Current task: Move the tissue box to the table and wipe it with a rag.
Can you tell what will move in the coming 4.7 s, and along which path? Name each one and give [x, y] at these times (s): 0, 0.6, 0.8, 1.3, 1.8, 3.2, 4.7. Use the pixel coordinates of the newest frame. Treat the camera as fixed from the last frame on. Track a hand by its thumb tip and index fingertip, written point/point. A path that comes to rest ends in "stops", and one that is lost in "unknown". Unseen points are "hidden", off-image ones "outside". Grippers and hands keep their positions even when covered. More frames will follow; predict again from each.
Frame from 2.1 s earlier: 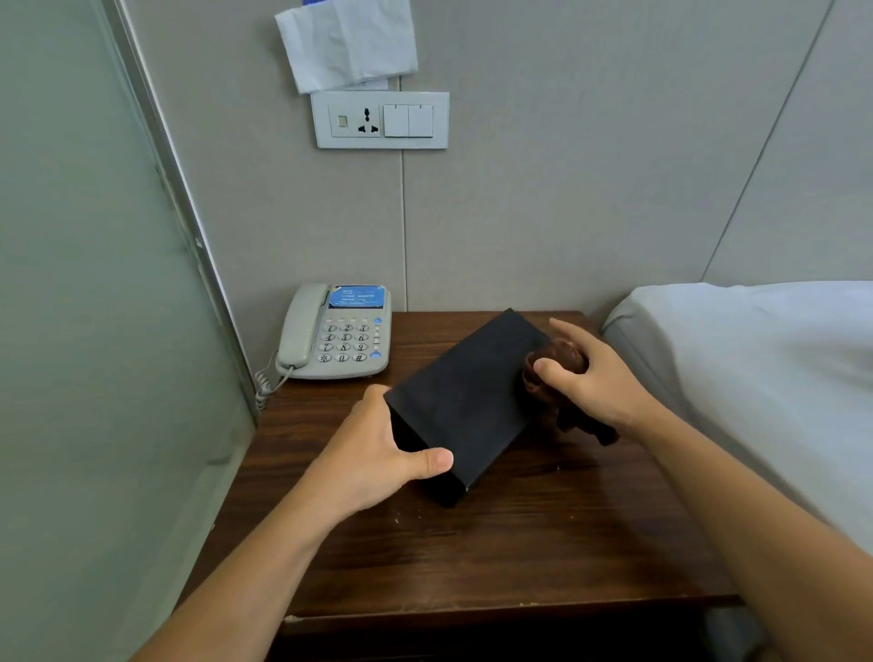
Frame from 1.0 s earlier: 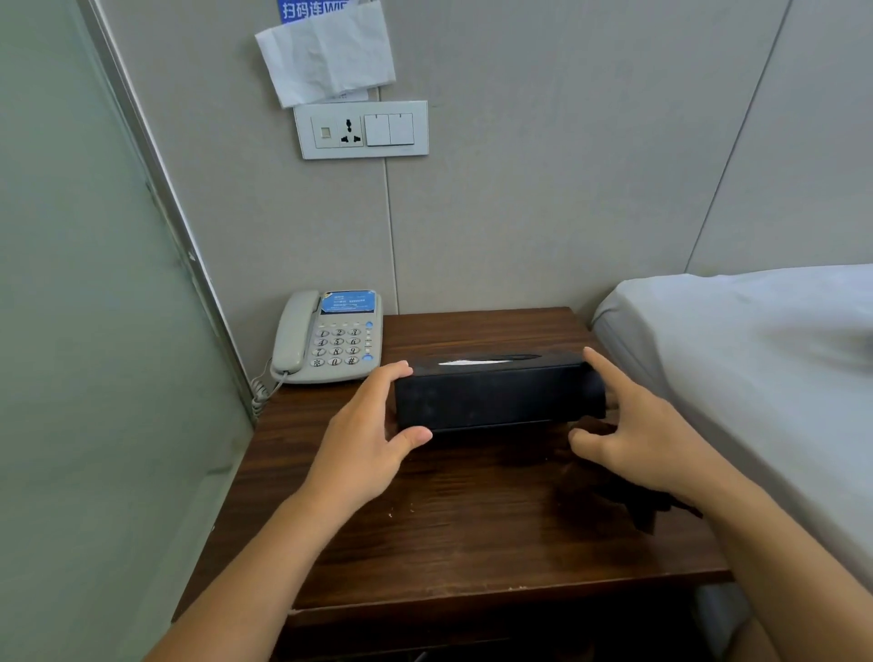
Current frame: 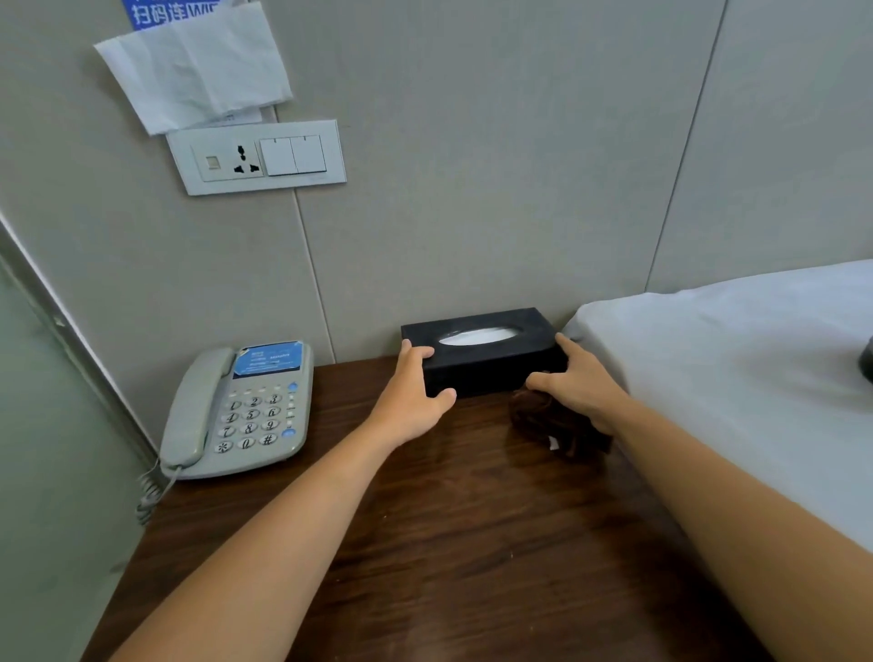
black tissue box: [482, 351] [458, 383] [459, 385] [461, 383] [461, 383] [469, 381] [489, 352]
brown rag: [557, 424] [581, 455] [545, 359] [479, 343] [456, 335] [464, 333] [716, 402]
left hand: [454, 390]/[433, 347] [443, 409]/[392, 348] [445, 389]/[398, 342] [441, 400]/[387, 335] [433, 395]/[371, 337] [430, 403]/[363, 348] [629, 339]/[606, 287]
right hand: [527, 377]/[559, 332] [534, 415]/[537, 384] [528, 320]/[536, 319] [478, 338]/[475, 322] [450, 332]/[447, 327] [451, 323]/[452, 317] [690, 369]/[680, 365]

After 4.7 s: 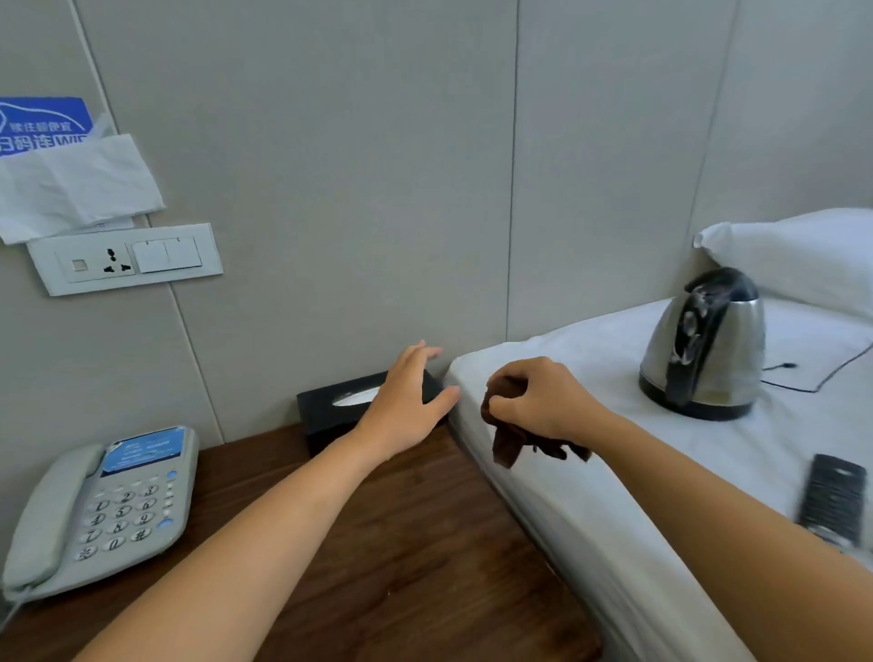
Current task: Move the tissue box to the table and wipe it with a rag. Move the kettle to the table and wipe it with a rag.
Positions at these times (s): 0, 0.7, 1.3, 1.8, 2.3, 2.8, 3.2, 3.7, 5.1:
brown rag: [518, 426] [726, 436] [675, 417] [385, 592] [293, 609] [295, 489] [249, 508] [261, 534] [307, 555]
steel electric kettle: [705, 344] [705, 344] [691, 329] [383, 430] [240, 526] [247, 528] [231, 514] [237, 514] [243, 506]
left hand: [458, 386]/[442, 347] [712, 354]/[678, 312] [656, 346]/[663, 291] [340, 477]/[328, 388] [164, 601]/[117, 521] [210, 518]/[165, 448] [218, 499]/[242, 426] [213, 502]/[241, 401] [219, 496]/[236, 420]
right hand: [498, 403]/[492, 401] [696, 401]/[696, 396] [655, 392]/[652, 311] [353, 576]/[338, 422] [270, 620]/[282, 553] [292, 483]/[303, 436] [237, 528]/[241, 473] [239, 555]/[250, 505] [294, 556]/[303, 544]

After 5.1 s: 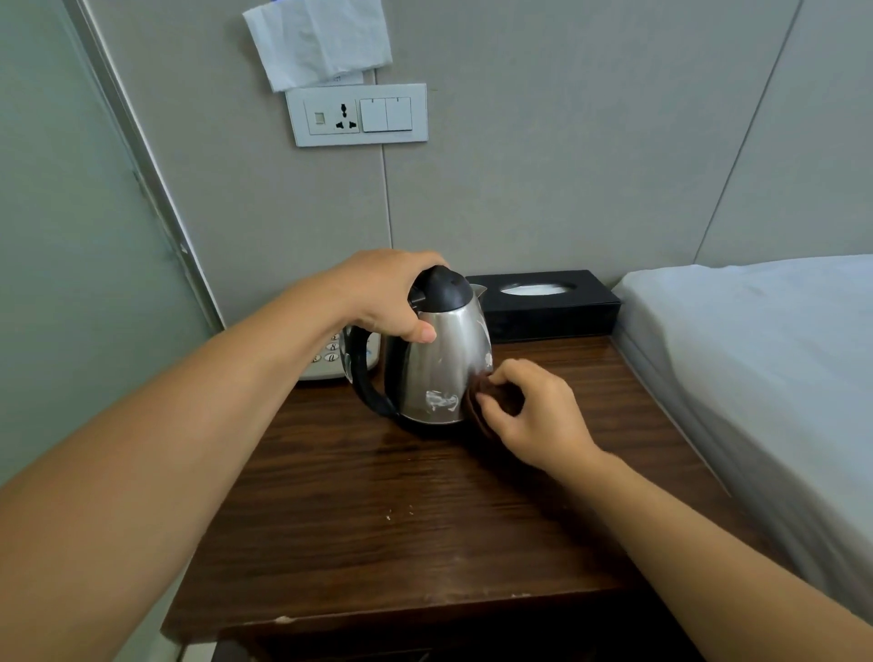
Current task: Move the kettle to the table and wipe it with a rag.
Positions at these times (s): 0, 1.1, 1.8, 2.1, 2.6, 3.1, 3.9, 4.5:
brown rag: [494, 403] [457, 389] [444, 394] [442, 385] [440, 373] [444, 379] [456, 421] [534, 412]
right hand: [483, 400]/[492, 393] [445, 378]/[441, 359] [430, 383]/[426, 365] [426, 370]/[426, 350] [422, 355]/[421, 333] [433, 364]/[435, 342] [446, 414]/[441, 390] [525, 389]/[529, 374]

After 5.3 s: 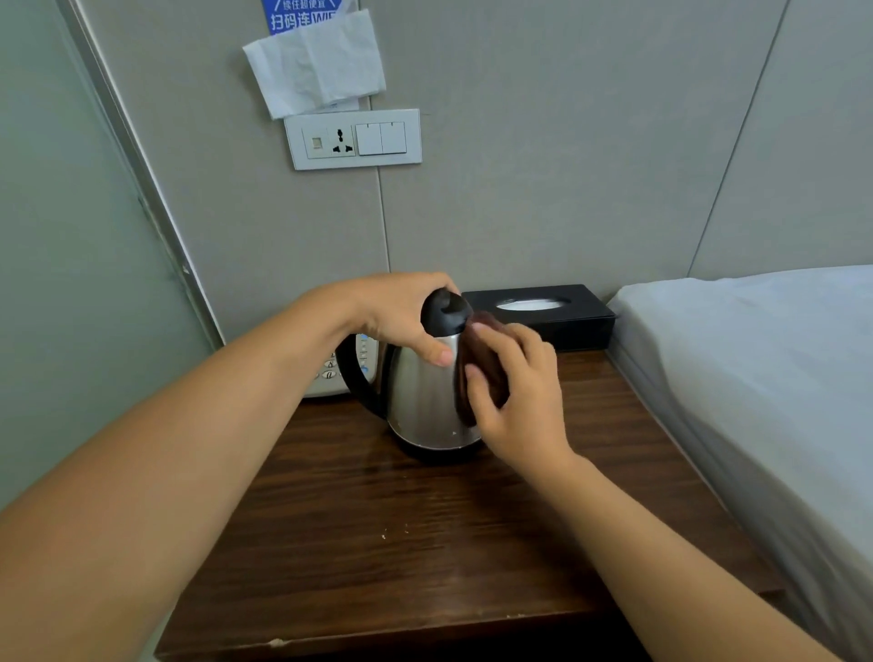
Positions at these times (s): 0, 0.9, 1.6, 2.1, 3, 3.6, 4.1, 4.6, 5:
brown rag: [483, 362] [506, 400] [490, 443] [481, 448] [471, 445] [436, 465] [547, 436] [494, 404] [484, 417]
left hand: [452, 365]/[456, 307] [441, 384]/[455, 303] [443, 380]/[450, 303] [443, 380]/[446, 304] [448, 382]/[439, 305] [441, 378]/[439, 303] [425, 375]/[469, 302] [438, 379]/[471, 312] [443, 382]/[474, 311]
right hand: [473, 370]/[479, 331] [496, 386]/[496, 372] [478, 440]/[488, 436] [467, 442]/[479, 440] [458, 433]/[453, 417] [422, 461]/[423, 448] [531, 394]/[532, 390] [483, 410]/[503, 356] [478, 417]/[492, 386]

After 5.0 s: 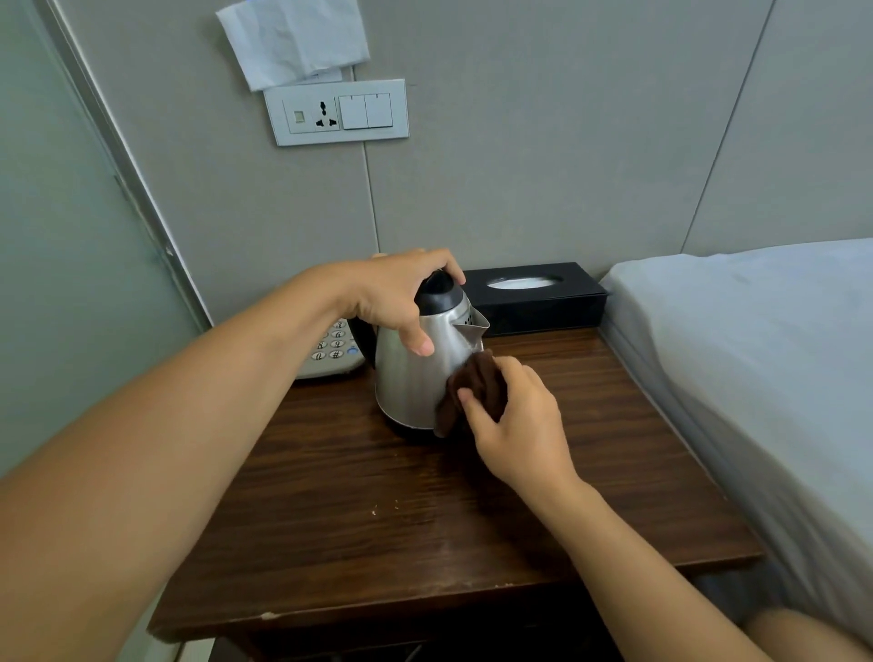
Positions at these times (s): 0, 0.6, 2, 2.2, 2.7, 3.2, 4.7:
brown rag: [472, 392] [475, 411] [527, 402] [494, 383] [457, 402] [463, 382] [494, 399]
left hand: [430, 358]/[461, 286] [427, 355]/[459, 282] [395, 342]/[464, 306] [463, 290]/[458, 255] [451, 300]/[450, 277] [451, 301]/[447, 277] [449, 306]/[455, 280]
right hand: [465, 393]/[480, 361] [468, 418]/[467, 380] [517, 392]/[524, 359] [484, 388]/[490, 340] [451, 412]/[442, 381] [458, 377]/[457, 345] [488, 386]/[488, 370]

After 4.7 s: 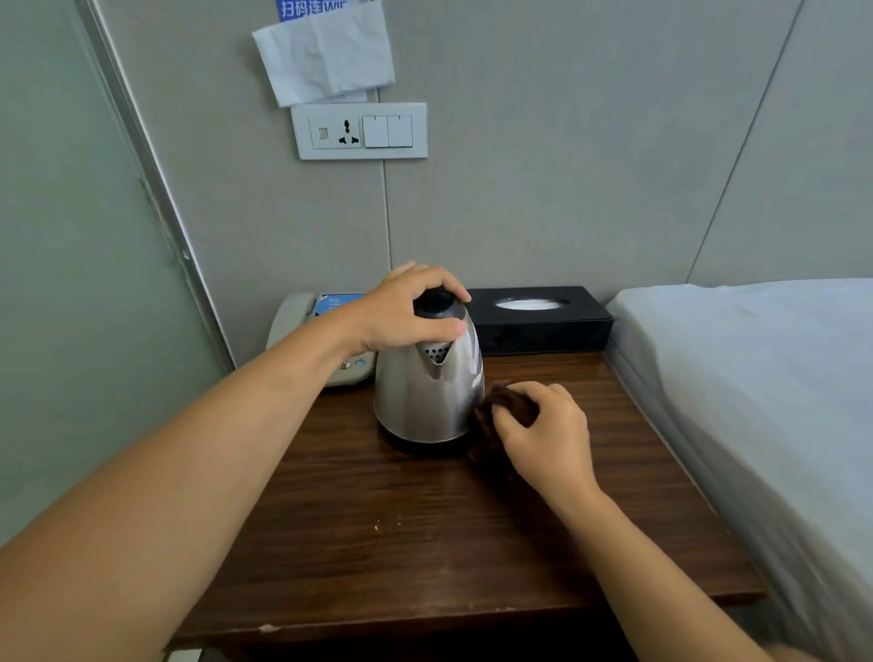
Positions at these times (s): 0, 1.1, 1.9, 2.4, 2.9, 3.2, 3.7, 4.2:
brown rag: [501, 420] [471, 359] [484, 381] [486, 416] [485, 435] [503, 372] [443, 425] [438, 418]
left hand: [463, 327]/[469, 301] [425, 349]/[466, 301] [433, 364]/[472, 306] [434, 364]/[468, 304] [428, 361]/[472, 305] [403, 367]/[464, 309] [416, 362]/[462, 306] [414, 357]/[460, 310]
right hand: [495, 407]/[496, 392] [457, 368]/[456, 334] [471, 385]/[472, 352] [477, 410]/[476, 388] [478, 420]/[474, 403] [483, 361]/[517, 319] [435, 447]/[432, 405] [425, 411]/[423, 389]

